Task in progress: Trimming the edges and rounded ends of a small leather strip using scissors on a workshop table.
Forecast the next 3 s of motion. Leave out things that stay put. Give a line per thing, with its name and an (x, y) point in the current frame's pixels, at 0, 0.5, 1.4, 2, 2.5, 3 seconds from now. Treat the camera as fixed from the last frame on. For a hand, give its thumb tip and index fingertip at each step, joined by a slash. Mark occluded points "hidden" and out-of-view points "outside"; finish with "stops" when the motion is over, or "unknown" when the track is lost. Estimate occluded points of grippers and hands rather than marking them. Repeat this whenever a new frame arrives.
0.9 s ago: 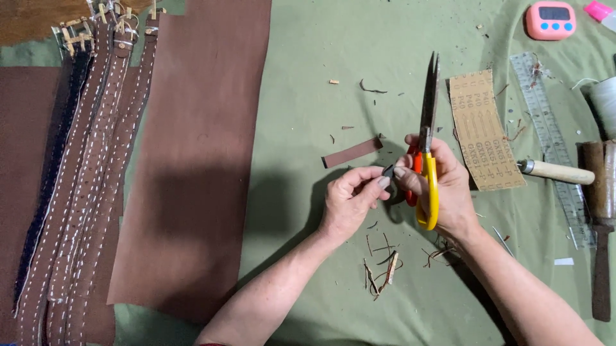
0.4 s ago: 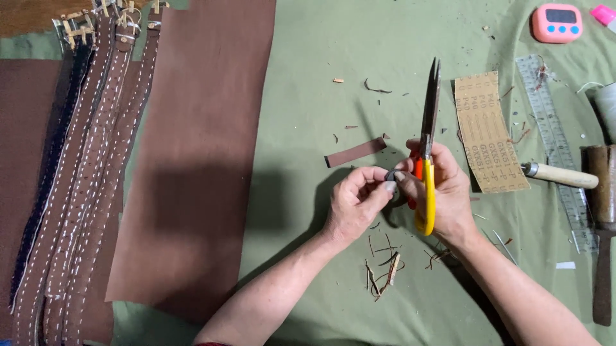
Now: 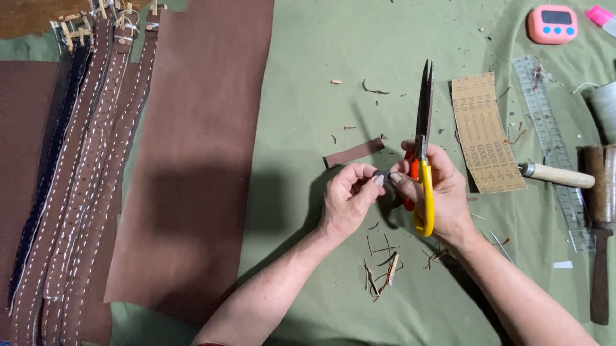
scissors with yellow and red handles: (422, 154) (419, 157) (391, 177) (385, 182) (383, 183) (395, 176)
small dark leather strip: (381, 175) (383, 177) (343, 148) (338, 151) (340, 153) (344, 150)
left hand: (380, 179)/(379, 177) (383, 183)/(381, 181) (345, 152)/(352, 154) (341, 154)/(346, 158) (342, 155)/(347, 158) (347, 155)/(353, 155)
right hand: (390, 177)/(404, 145) (388, 180)/(402, 146) (371, 203)/(390, 164) (370, 208)/(381, 168) (368, 206)/(381, 172) (376, 201)/(394, 162)

